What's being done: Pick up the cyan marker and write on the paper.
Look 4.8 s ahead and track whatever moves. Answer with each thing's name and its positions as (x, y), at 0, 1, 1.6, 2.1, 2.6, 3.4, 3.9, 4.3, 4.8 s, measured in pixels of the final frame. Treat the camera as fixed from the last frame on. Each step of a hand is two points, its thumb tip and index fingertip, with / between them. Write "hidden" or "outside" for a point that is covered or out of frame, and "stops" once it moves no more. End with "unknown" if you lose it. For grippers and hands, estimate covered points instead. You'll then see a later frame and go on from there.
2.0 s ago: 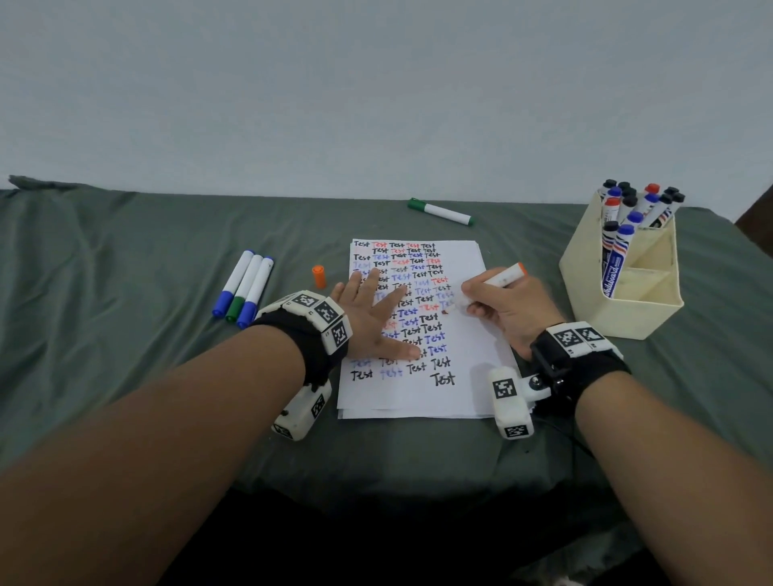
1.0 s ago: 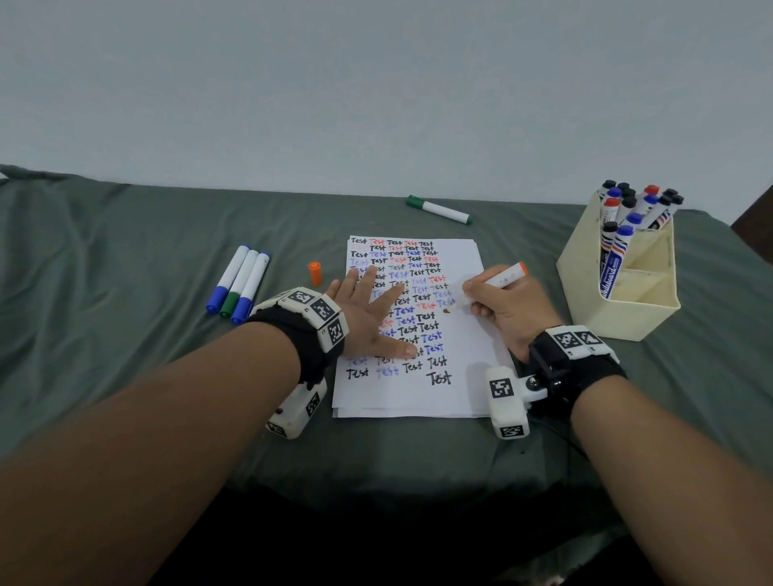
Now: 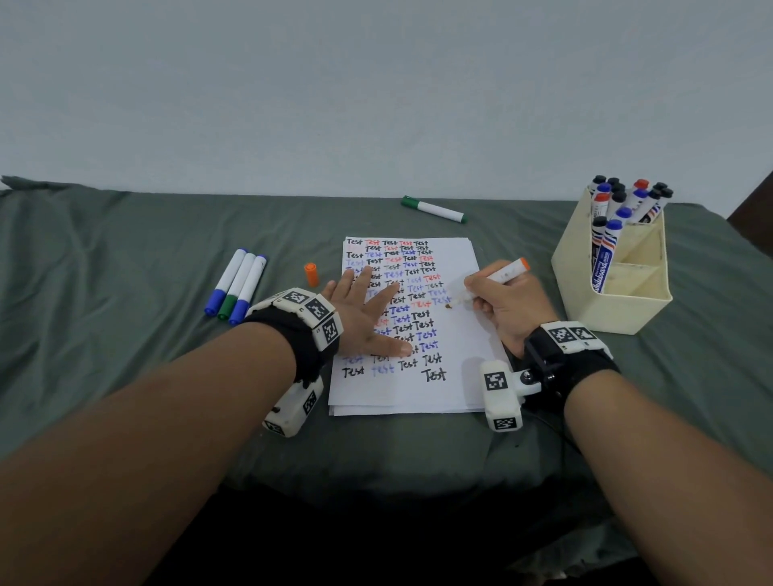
orange marker: (500, 278) (499, 278) (483, 276) (472, 279) (471, 280) (454, 290) (281, 237) (216, 262) (213, 269)
orange marker cap: (310, 274) (310, 274) (344, 269) (408, 270) (414, 275) hidden hidden hidden hidden
left hand: (410, 352)/(394, 285) (406, 333)/(395, 276) (336, 268)/(333, 270) (401, 267)/(399, 266) (406, 273)/(406, 275) (423, 300)/(410, 294) (266, 257)/(280, 235) (210, 276)/(212, 260) (203, 281)/(210, 268)
right hand: (468, 281)/(474, 284) (467, 278)/(469, 281) (467, 273)/(467, 270) (462, 284)/(463, 275) (465, 281)/(462, 273) (444, 298)/(448, 284) (418, 302)/(427, 282) (418, 315)/(421, 286) (432, 313)/(435, 283)

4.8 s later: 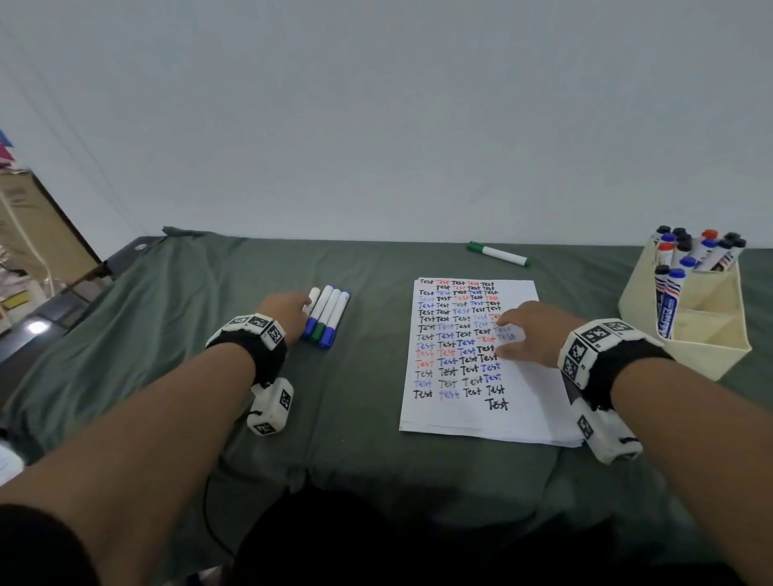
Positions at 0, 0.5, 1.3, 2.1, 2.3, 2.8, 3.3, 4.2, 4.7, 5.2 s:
orange marker: (310, 301) (296, 332) hidden hidden (302, 312) stops
green marker: (499, 254) (499, 254) (504, 255) (496, 259) (506, 286) (502, 310) (497, 310) (513, 296) (529, 286) (548, 317)
green marker cap: (475, 246) (475, 246) hidden hidden hidden hidden (330, 296) (360, 311) stops
left hand: (300, 310)/(305, 300) (316, 292)/(317, 289) (486, 263)/(491, 241) (473, 262)/(472, 259) (493, 286)/(492, 284) (494, 310)/(489, 308) (327, 303)/(327, 293) (463, 364)/(451, 309) (470, 378)/(453, 320) (473, 379)/(453, 320)
right hand: (494, 348)/(497, 321) (510, 333)/(516, 309) (507, 338)/(516, 315) (515, 318)/(529, 278) (516, 314)/(522, 276) (513, 315)/(509, 318) (513, 313)/(518, 320) (517, 309)/(501, 286) (520, 292)/(512, 282) (520, 319)/(531, 318)

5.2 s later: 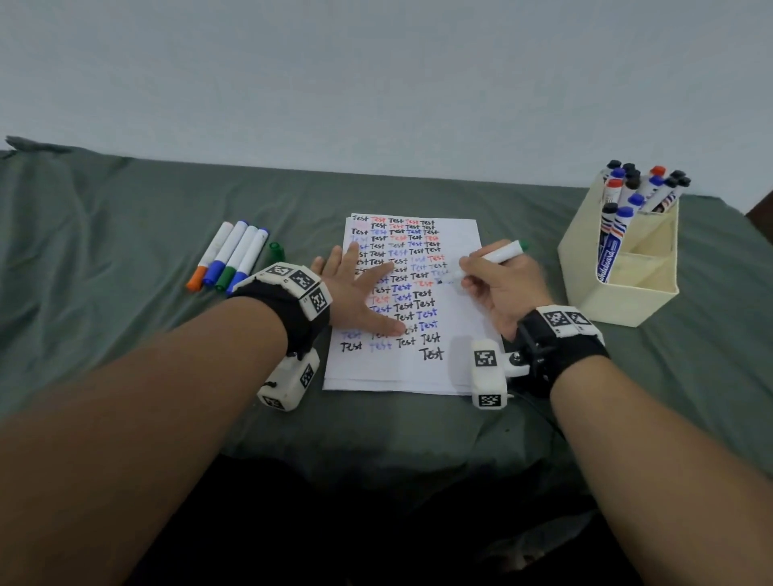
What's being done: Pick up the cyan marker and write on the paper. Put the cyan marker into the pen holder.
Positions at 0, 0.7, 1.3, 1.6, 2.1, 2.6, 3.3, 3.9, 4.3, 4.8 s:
green marker: (490, 260) (484, 263) (494, 261) (497, 261) (502, 260) (500, 263) (497, 258) (480, 256) (473, 258) (474, 258)
green marker cap: (277, 253) (277, 253) (277, 253) (277, 253) (277, 253) (277, 253) (277, 253) (297, 246) (400, 246) (424, 252)
left hand: (407, 329)/(389, 264) (406, 329)/(390, 264) (407, 329)/(389, 263) (408, 330)/(390, 263) (407, 331)/(390, 264) (403, 331)/(389, 265) (382, 309)/(375, 257) (291, 242)/(292, 241) (389, 241)/(388, 243) (416, 250)/(420, 253)

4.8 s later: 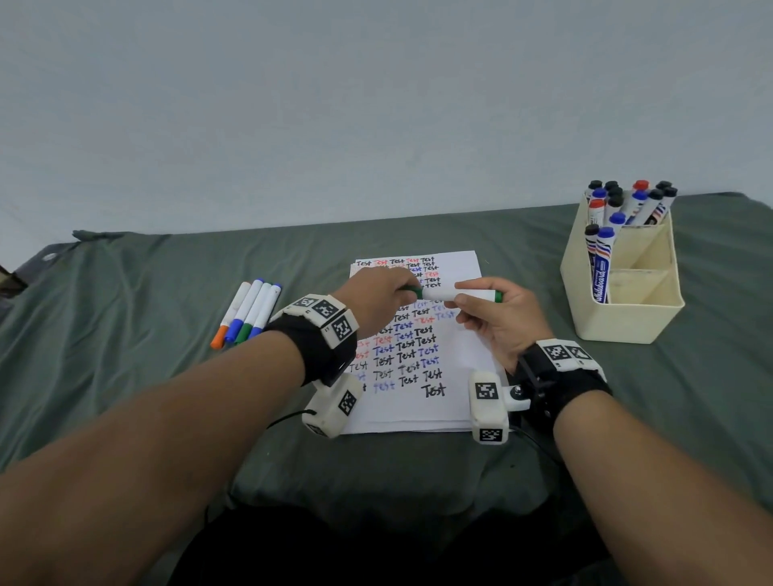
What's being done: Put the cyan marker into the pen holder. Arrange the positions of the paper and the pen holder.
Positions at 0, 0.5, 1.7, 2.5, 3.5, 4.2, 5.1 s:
green marker: (459, 295) (456, 300) (229, 303) (225, 315) stops
green marker cap: (415, 292) (412, 299) hidden (215, 335) stops
cream pen holder with markers: (623, 274) (623, 274) (623, 274) (623, 274) (552, 242) (503, 202) (511, 215)
left hand: (411, 289)/(416, 292) (421, 301)/(411, 305) (217, 324)/(226, 308) (416, 347)/(390, 293) (427, 367)/(397, 308) (423, 367)/(394, 306) (422, 359)/(385, 297)
right hand: (454, 299)/(457, 288) (449, 303)/(454, 291) (420, 337)/(424, 321) (524, 281)/(535, 259) (529, 263)/(579, 250) (481, 216)/(533, 208) (479, 306)/(503, 304)

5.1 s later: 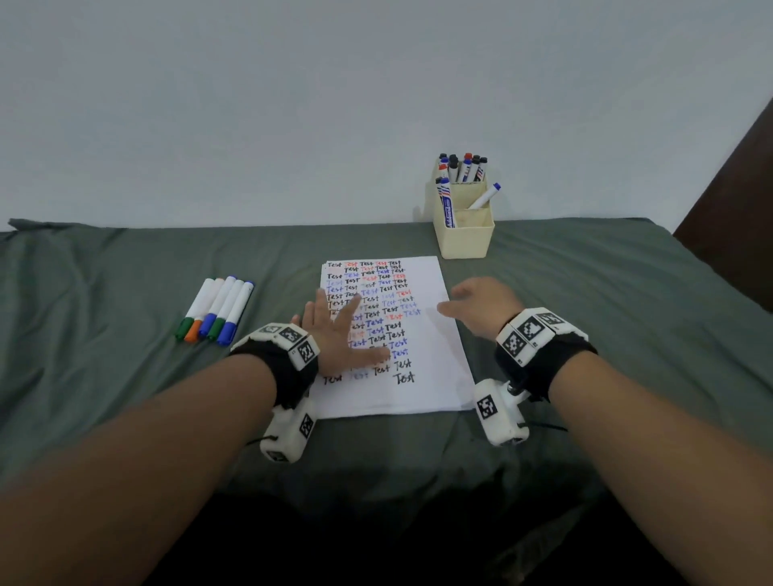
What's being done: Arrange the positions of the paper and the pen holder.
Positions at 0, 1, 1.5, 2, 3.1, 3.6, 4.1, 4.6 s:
stack of paper with writing: (386, 332) (388, 334) (388, 333) (386, 325) (388, 220) (383, 219) (373, 244) (390, 267)
left hand: (392, 350)/(356, 295) (319, 349)/(324, 358) (320, 363)/(324, 334) (324, 369)/(334, 317) (326, 303)/(299, 241) (322, 295)/(297, 239) (311, 288)/(316, 236) (327, 282)/(349, 258)
right hand: (442, 304)/(462, 303) (450, 365)/(461, 362) (457, 373)/(447, 358) (444, 360)/(444, 325) (442, 300)/(453, 270) (448, 276)/(452, 252) (433, 265)/(428, 244) (439, 271)/(443, 267)

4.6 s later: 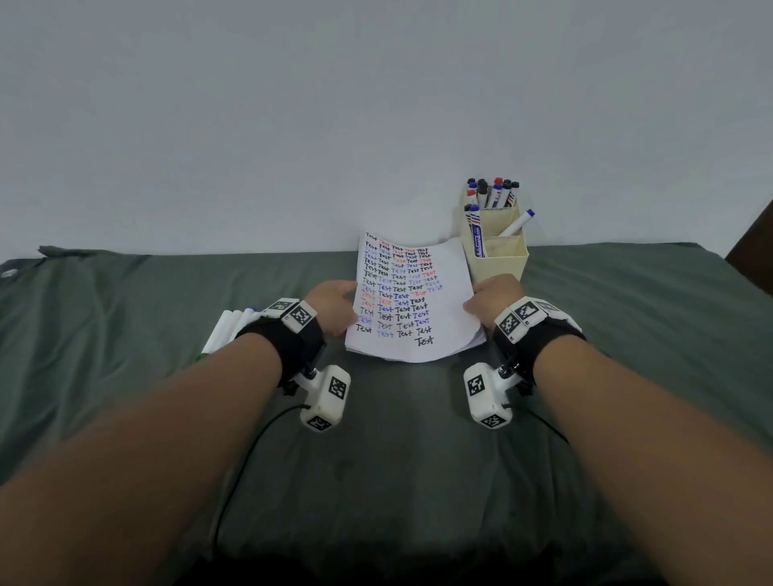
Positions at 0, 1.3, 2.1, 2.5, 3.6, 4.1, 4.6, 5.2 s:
green marker: (217, 331) (217, 331) (217, 331) (217, 331) (217, 331) (217, 331) (405, 306) (434, 286)
green marker cap: (196, 371) (196, 371) (196, 371) (196, 371) (196, 371) (196, 371) (397, 326) hidden
bunch of white markers: (232, 326) hidden (254, 320) (264, 319) (500, 302) (498, 314) stops
left hand: (349, 316)/(372, 290) (306, 323)/(284, 294) (248, 351)/(240, 317) (243, 345)/(250, 324) (501, 309)/(476, 296) (427, 341)/(406, 307) (383, 391)/(344, 325) (385, 391)/(346, 326)
right hand: (468, 304)/(472, 298) (405, 337)/(418, 296) (377, 375)/(392, 329) (424, 355)/(442, 314) (508, 375)/(543, 329) (502, 365)/(543, 324) (395, 337)/(398, 301) (421, 315)/(430, 293)

